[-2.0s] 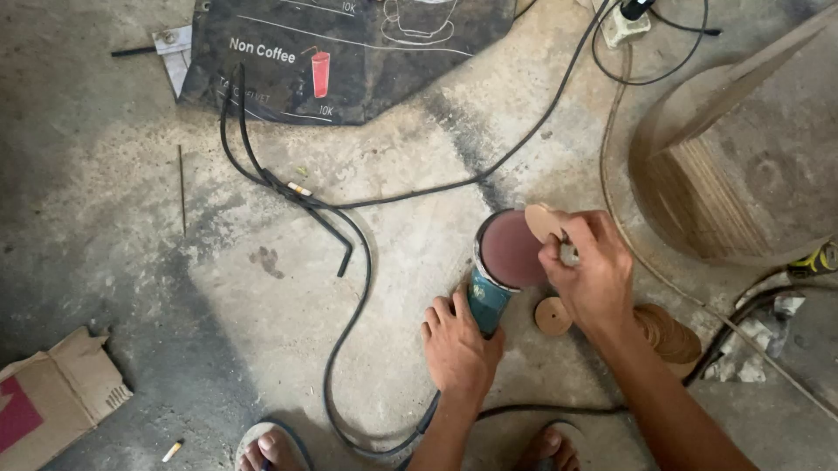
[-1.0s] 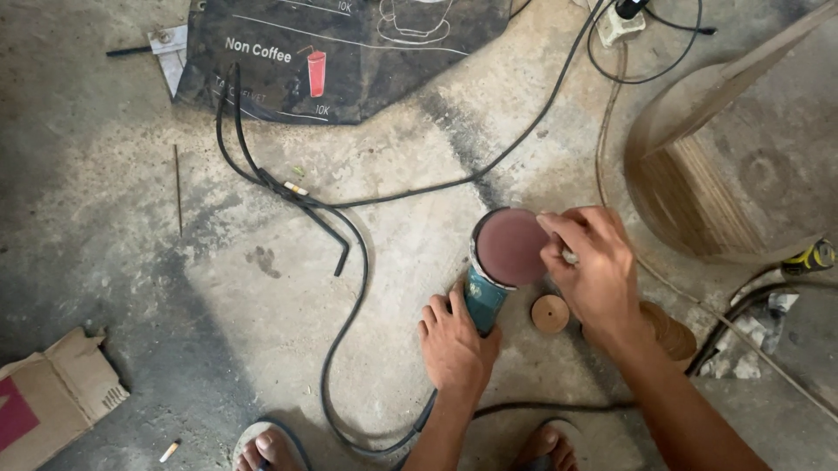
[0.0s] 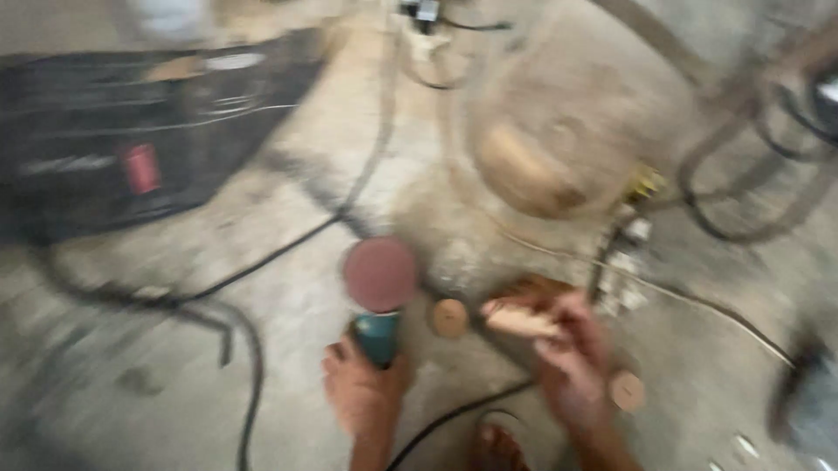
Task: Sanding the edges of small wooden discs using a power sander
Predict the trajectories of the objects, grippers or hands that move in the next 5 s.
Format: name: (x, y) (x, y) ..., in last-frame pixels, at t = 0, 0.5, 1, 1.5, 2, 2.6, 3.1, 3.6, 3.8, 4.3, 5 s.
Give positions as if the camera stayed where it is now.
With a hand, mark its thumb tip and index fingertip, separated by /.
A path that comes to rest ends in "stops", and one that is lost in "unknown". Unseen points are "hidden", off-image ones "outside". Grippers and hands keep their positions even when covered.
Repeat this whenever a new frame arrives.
small wooden disc: (521, 321) (590, 369) (627, 394) stops
small wooden disc: (449, 318) (449, 318) (449, 318) (449, 318) (449, 318) (445, 324) (395, 280) (383, 270) (382, 272) (386, 275) (369, 253)
right hand: (544, 353)/(546, 321) (608, 399)/(626, 372) (612, 405)/(623, 377) (614, 408)/(619, 378) (575, 381)/(584, 344) (439, 339)/(444, 317) (386, 311)/(380, 285) (376, 301)/(372, 281) (376, 304)/(369, 287) (383, 308)/(374, 288) (361, 285)/(355, 259)

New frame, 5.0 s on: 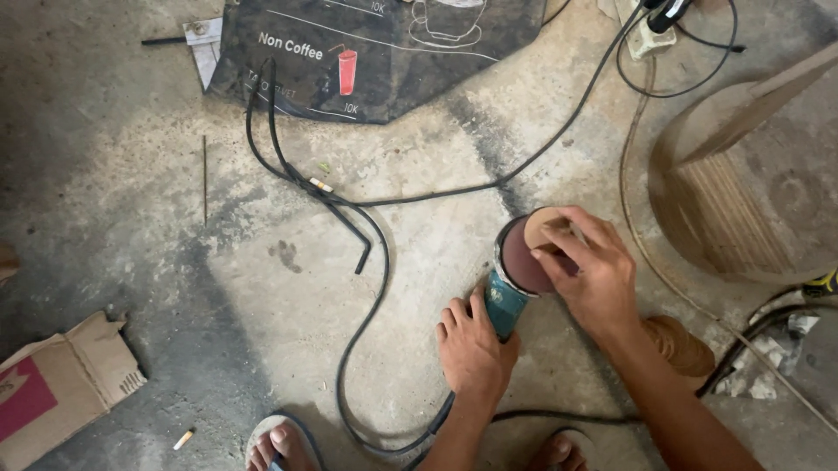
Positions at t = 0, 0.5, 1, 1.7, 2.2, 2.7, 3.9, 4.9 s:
small wooden disc: (546, 229) (538, 253) (564, 247) (572, 262) (566, 348) (564, 339) (547, 250) (571, 248)
right hand: (540, 255)/(546, 229) (540, 284)/(538, 263) (566, 275)/(561, 263) (571, 294)/(576, 252) (574, 352)/(581, 336) (562, 355)/(570, 334) (544, 275)/(544, 259) (568, 273)/(568, 255)

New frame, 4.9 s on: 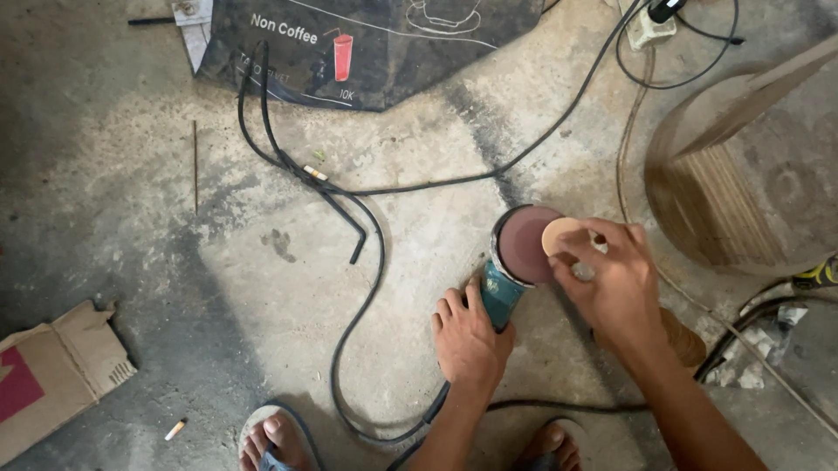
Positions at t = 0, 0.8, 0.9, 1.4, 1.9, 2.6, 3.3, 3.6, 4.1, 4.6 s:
small wooden disc: (564, 238) (529, 242) (533, 246) (558, 231) (527, 231) (662, 297) (586, 233) (578, 226) stops
right hand: (562, 263)/(562, 245) (531, 271)/(531, 240) (536, 275)/(533, 251) (559, 256)/(558, 240) (525, 258)/(534, 231) (662, 319)/(675, 277) (591, 250)/(611, 223) (584, 235)/(600, 219) (586, 234)/(580, 209) (581, 239)/(586, 208)

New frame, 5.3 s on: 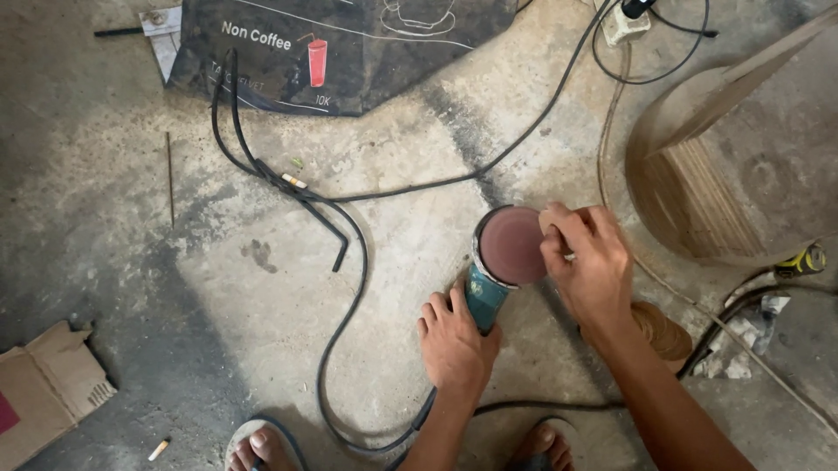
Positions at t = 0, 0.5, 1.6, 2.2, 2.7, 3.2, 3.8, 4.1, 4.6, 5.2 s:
small wooden disc: (551, 224) (549, 226) (547, 222) (547, 217) (559, 211) (544, 224) (555, 211) (543, 219) (565, 224) (685, 323)
teal angle grinder with sanding pad: (495, 273) (495, 273) (495, 273) (495, 272) (496, 273) (495, 271) (495, 273) (494, 273) (493, 271) (468, 267)
right hand: (554, 229)/(549, 207) (549, 228)/(541, 219) (553, 227)/(545, 210) (552, 232)/(561, 211) (567, 226)/(580, 189) (554, 234)/(554, 208) (566, 225)/(582, 199) (556, 229)/(564, 212) (576, 228)/(574, 195) (716, 330)/(713, 296)

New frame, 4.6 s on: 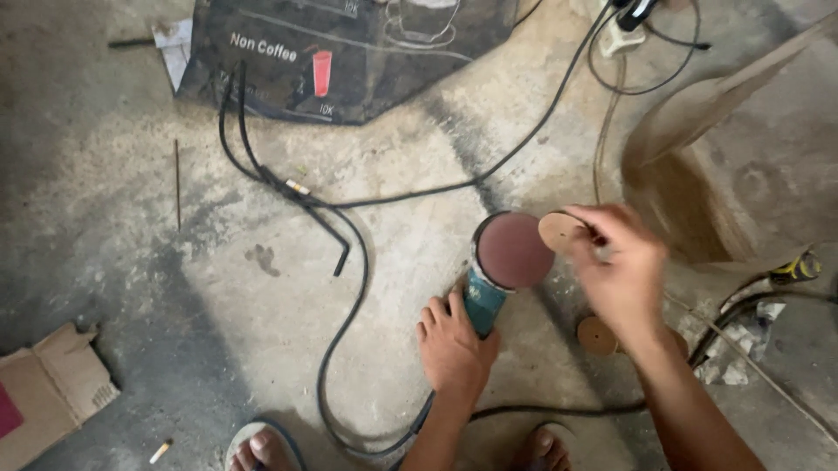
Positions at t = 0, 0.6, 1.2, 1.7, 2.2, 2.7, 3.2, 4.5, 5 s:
small wooden disc: (562, 232) (679, 329) (588, 300) (511, 214) (559, 267) outside outside hidden outside
teal angle grinder with sanding pad: (494, 279) (481, 274) (476, 274) (470, 272) (472, 289) (485, 288) (491, 292) (804, 280) (804, 280)
left hand: (490, 331)/(459, 296) (481, 327)/(450, 281) (477, 323)/(445, 281) (471, 321)/(441, 279) (481, 342)/(446, 297) (497, 339)/(464, 297) (497, 342)/(468, 299) unknown
right hand: (572, 236)/(569, 204) (709, 336)/(705, 302) (600, 327)/(627, 284) (525, 227)/(518, 209) (573, 274)/(575, 242) outside outside/(722, 456) unknown

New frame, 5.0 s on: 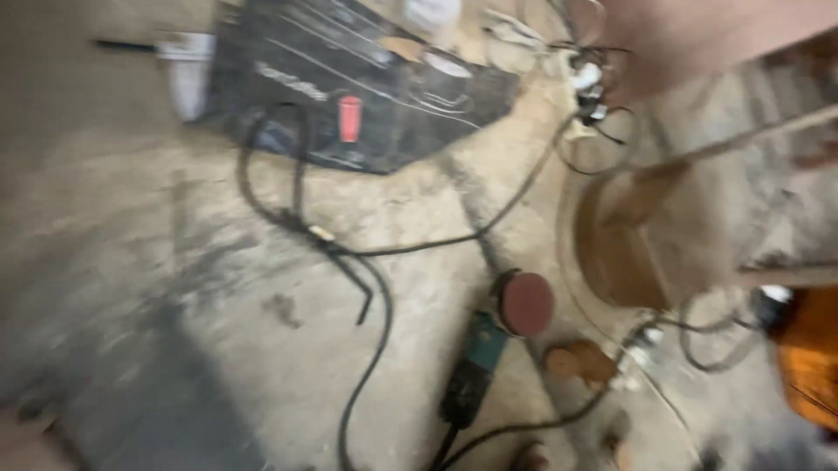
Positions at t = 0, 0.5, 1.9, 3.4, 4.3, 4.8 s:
small wooden disc: (560, 362) (560, 362) (456, 396) (304, 393) (313, 361) (299, 396)
teal angle grinder with sanding pad: (498, 330) (498, 330) (395, 381) (367, 383) stops
right hand: (797, 348)/(764, 346) (558, 417)/(542, 385) (487, 391)/(493, 363) (410, 359)/(401, 344) (404, 334)/(397, 314) (404, 364)/(395, 343)

